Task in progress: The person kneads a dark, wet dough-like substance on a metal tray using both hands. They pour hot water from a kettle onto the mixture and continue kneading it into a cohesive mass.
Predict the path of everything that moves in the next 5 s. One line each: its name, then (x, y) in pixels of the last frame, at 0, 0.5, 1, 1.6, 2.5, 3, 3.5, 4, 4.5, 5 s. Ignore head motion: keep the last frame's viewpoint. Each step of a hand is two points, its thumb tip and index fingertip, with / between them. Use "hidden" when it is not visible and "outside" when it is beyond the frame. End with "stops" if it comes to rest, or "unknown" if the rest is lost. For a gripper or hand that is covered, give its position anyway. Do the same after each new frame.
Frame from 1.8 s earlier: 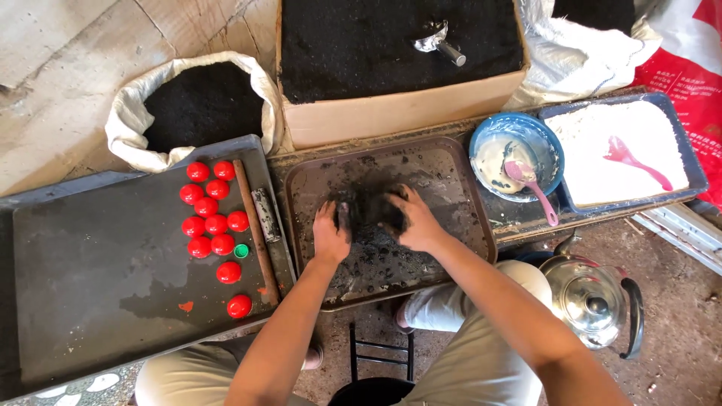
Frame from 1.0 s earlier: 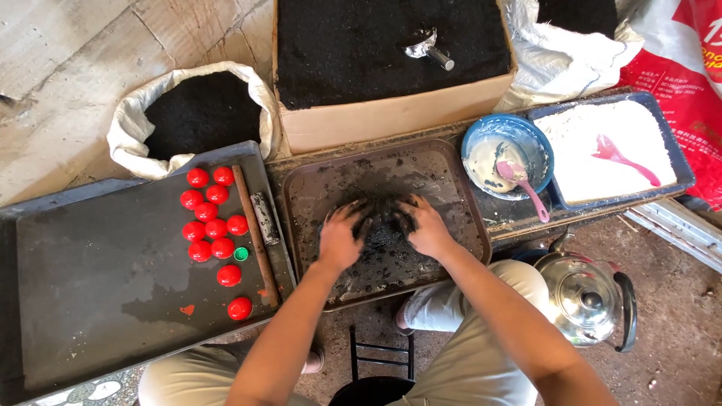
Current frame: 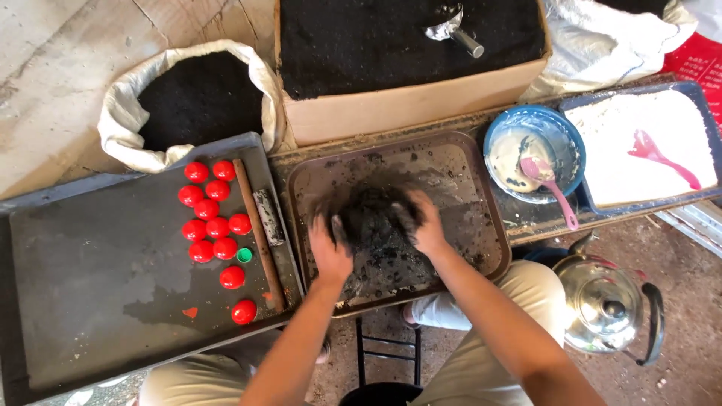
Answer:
dark wet dough lump: (371, 221) (375, 218) (378, 210) (376, 220) (375, 214) (377, 190) (385, 195) (377, 202) (377, 200) (382, 199)
left hand: (342, 212)/(337, 203) (359, 215)/(348, 196) (363, 202)/(364, 184) (381, 190)/(383, 177) (370, 187)/(374, 204) (364, 179)/(362, 183) (377, 187)/(354, 181) (365, 192)/(370, 194) (374, 197)/(368, 185) (389, 196)/(364, 181)
right hand: (388, 203)/(388, 194) (380, 218)/(397, 186) (384, 210)/(386, 185) (389, 266)/(389, 208) (382, 235)/(380, 187) (384, 209)/(380, 189) (376, 198)/(389, 167) (373, 198)/(374, 177) (375, 192)/(378, 173) (379, 188)/(386, 180)

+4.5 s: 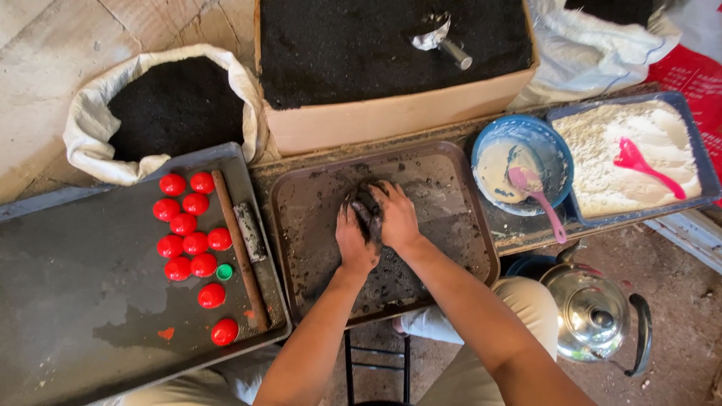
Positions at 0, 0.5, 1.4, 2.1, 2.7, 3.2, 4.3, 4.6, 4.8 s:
dark wet dough lump: (365, 211) (371, 208) (375, 199) (375, 226) (370, 215) (372, 226) (368, 224) (366, 222) (374, 221)
left hand: (363, 208)/(357, 195) (378, 205)/(353, 189) (364, 194)/(356, 185) (381, 267)/(343, 211) (376, 245)/(346, 204) (373, 252)/(349, 207) (351, 236)/(347, 210) (355, 246)/(344, 214) (359, 253)/(352, 225)
right hand: (364, 203)/(366, 182) (368, 197)/(375, 189) (379, 183)/(384, 192) (393, 206)/(399, 180) (370, 205)/(368, 188) (370, 242)/(373, 201) (371, 246)/(364, 210) (387, 227)/(385, 207) (394, 218)/(399, 212)

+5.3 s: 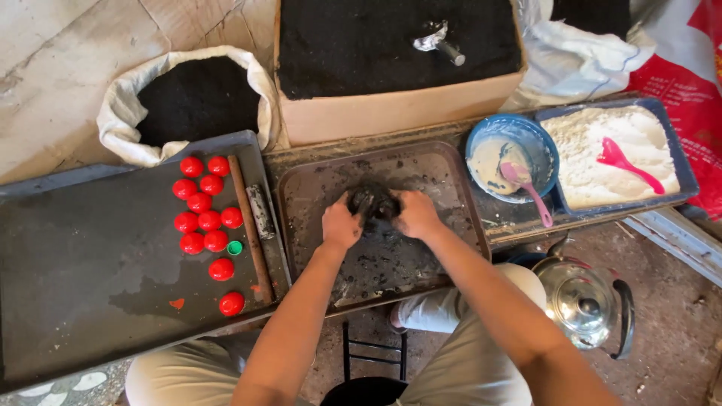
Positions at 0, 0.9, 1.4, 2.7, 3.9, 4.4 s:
left hand: (359, 216)/(348, 200) (368, 223)/(365, 197) (347, 223)/(349, 213) (359, 218)/(364, 200) (378, 202)/(369, 184) (382, 207)/(383, 192)
right hand: (394, 217)/(392, 207) (400, 229)/(396, 206) (379, 222)/(383, 197) (399, 217)/(398, 213) (382, 242)/(390, 183) (385, 246)/(387, 187)

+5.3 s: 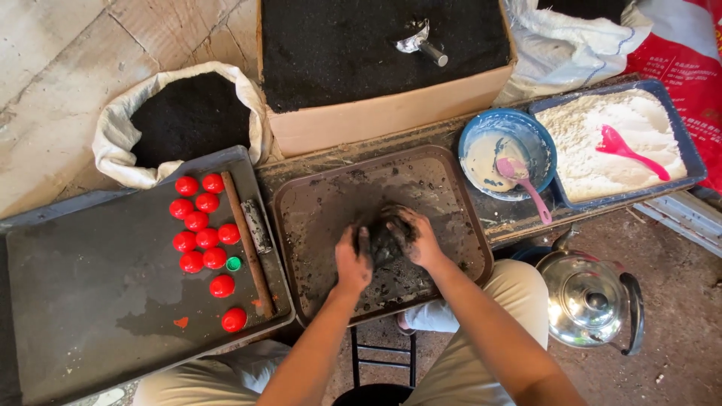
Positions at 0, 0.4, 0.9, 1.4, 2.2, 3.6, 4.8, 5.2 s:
dark wet dough lump: (382, 237) (397, 232) (387, 234) (347, 235) (356, 239) (367, 224) (373, 230) (370, 235)
left hand: (368, 226)/(375, 231) (393, 235)/(380, 228) (373, 230)/(379, 230) (340, 233)/(355, 229) (343, 219)/(353, 237) (368, 208)/(356, 193) (364, 200)/(356, 187) (349, 271)/(347, 217)
right hand: (386, 220)/(378, 214) (405, 222)/(397, 207) (389, 222)/(387, 213) (334, 230)/(343, 216) (357, 219)/(356, 206) (376, 208)/(370, 217) (377, 222)/(383, 211) (402, 267)/(382, 202)

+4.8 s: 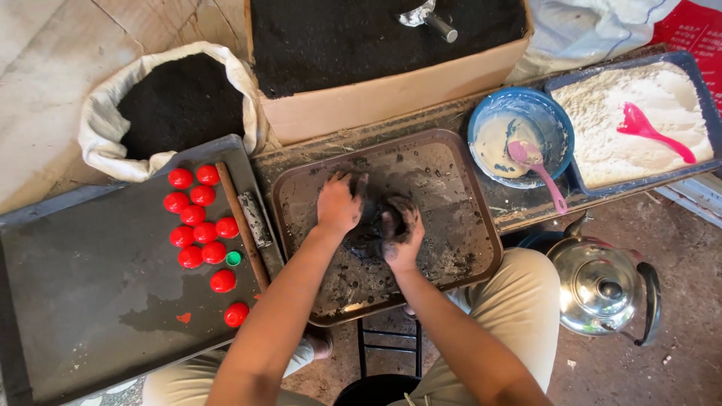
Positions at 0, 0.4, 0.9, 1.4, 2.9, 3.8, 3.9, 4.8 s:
left hand: (365, 188)/(356, 174) (350, 263)/(348, 206) (353, 251)/(347, 203) (356, 232)/(345, 196) (385, 219)/(351, 201) (376, 219)/(356, 193) (377, 219)/(355, 193) (349, 217)/(351, 203)
right hand: (379, 211)/(385, 199) (405, 257)/(384, 190) (389, 249)/(372, 192) (363, 236)/(370, 188) (405, 279)/(413, 231) (392, 262)/(385, 243) (386, 274)/(376, 257) (392, 256)/(362, 202)

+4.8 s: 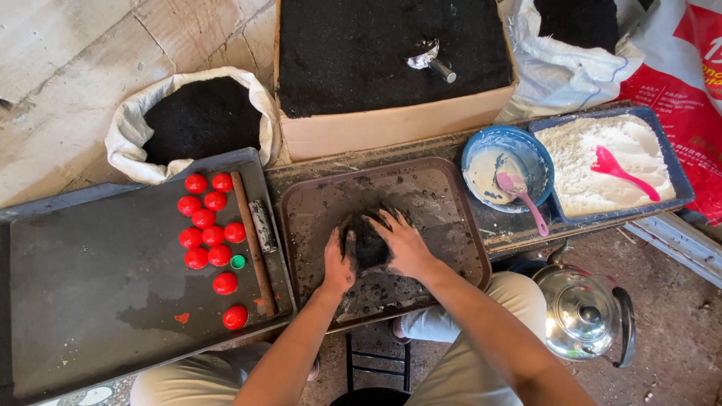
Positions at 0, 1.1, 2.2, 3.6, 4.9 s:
dark wet dough lump: (367, 239) (385, 224) (384, 238) (371, 228) (373, 230)
left hand: (351, 226)/(353, 215) (380, 216)/(367, 197) (399, 267)/(374, 218) (375, 263)/(360, 229) (371, 263)/(361, 229)
right hand: (388, 268)/(363, 215) (382, 220)/(385, 201) (370, 224)/(375, 209) (368, 202)/(378, 212) (374, 229)/(374, 210)

